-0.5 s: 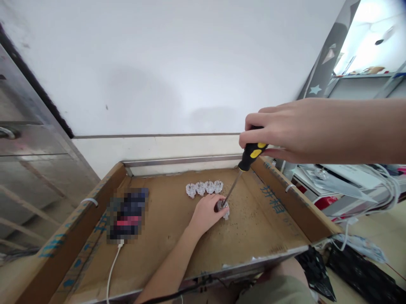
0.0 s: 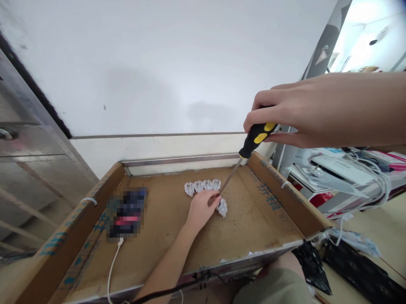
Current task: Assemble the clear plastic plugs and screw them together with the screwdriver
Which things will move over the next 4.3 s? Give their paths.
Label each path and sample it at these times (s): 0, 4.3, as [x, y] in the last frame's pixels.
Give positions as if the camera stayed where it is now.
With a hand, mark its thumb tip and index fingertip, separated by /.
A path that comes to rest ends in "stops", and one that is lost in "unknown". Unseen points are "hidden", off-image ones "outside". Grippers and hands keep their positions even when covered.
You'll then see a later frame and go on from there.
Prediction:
black and yellow screwdriver: [244, 155] [247, 207]
left hand: [218, 198]/[219, 195] [225, 218]/[219, 201]
right hand: [267, 144]/[252, 130] [266, 216]/[266, 202]

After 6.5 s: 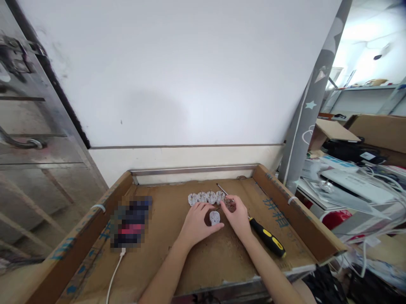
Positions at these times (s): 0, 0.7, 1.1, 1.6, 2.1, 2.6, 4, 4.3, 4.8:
black and yellow screwdriver: [251, 221] [251, 221] [251, 221] [251, 221] [251, 221] [253, 220] [283, 206] [282, 207] [263, 186]
clear plastic plug cover: [230, 204] [232, 204] [230, 203] [237, 202] [224, 205] [231, 219] [234, 224] stops
left hand: [221, 223]/[216, 209] [221, 203]/[224, 201] [218, 205]/[219, 206] [219, 206]/[220, 205] [226, 211]/[225, 198] [236, 226]/[235, 217] [243, 232]/[240, 226] stops
right hand: [224, 200]/[227, 196] [225, 200]/[228, 201] [222, 201]/[224, 196] [229, 198]/[230, 195] [227, 199]/[226, 197] [266, 239]/[264, 225] [326, 169]/[324, 177] [327, 172]/[331, 182] [272, 150]/[273, 157]

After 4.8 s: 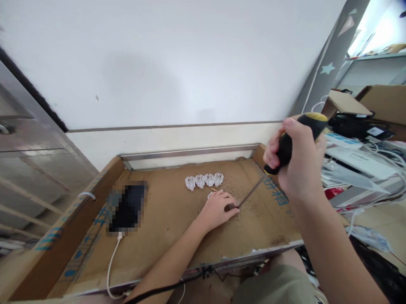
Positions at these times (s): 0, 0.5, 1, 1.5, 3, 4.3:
black and yellow screwdriver: [270, 169] [261, 166] [266, 167] [271, 170] [267, 169] [271, 178]
right hand: [284, 122]/[284, 132] [300, 121]/[268, 140] [279, 117]/[287, 121] [285, 114]/[281, 111] [279, 122]/[273, 136] [388, 111]/[294, 144]

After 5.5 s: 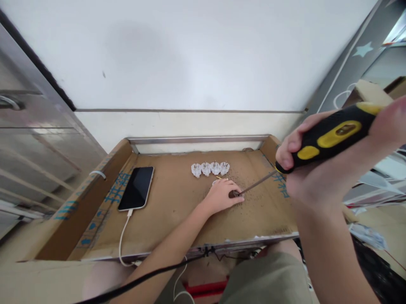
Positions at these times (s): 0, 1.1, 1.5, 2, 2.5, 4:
black and yellow screwdriver: [282, 168] [275, 163] [275, 158] [276, 155] [273, 153] [287, 162]
right hand: outside/[310, 136] [346, 111]/[291, 122] [319, 86]/[314, 91] [292, 107]/[302, 82] [307, 89]/[291, 107] [379, 107]/[304, 128]

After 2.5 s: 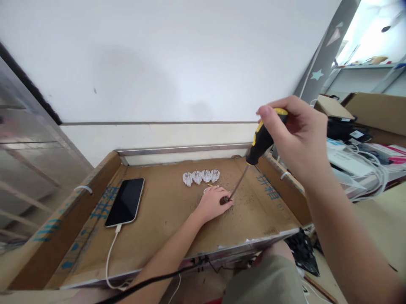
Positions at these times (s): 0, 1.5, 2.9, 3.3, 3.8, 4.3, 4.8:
black and yellow screwdriver: [251, 160] [264, 166] [269, 163] [267, 163] [288, 159] [270, 210] [248, 202]
left hand: [232, 203]/[229, 203] [231, 202]/[230, 202] [230, 201]/[229, 202] [230, 200]/[227, 200] [212, 179]/[212, 179] [196, 187]/[197, 187] [194, 193]/[199, 188]
right hand: [267, 112]/[260, 123] [316, 124]/[274, 138] [316, 125]/[284, 139] [315, 125]/[281, 137] [385, 141]/[315, 136] [286, 237]/[304, 229] [253, 221]/[262, 220]

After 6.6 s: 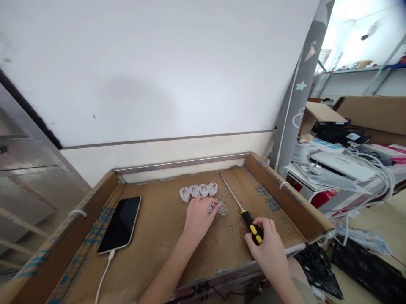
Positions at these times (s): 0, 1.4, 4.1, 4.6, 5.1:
black and yellow screwdriver: [245, 215] [243, 213] [228, 177] stops
white plastic plug base: [211, 209] [222, 212] stops
left hand: [218, 206]/[218, 206] [223, 213]/[224, 214] stops
right hand: [251, 233]/[254, 226] [250, 232]/[255, 225] [235, 135]/[244, 148] unknown

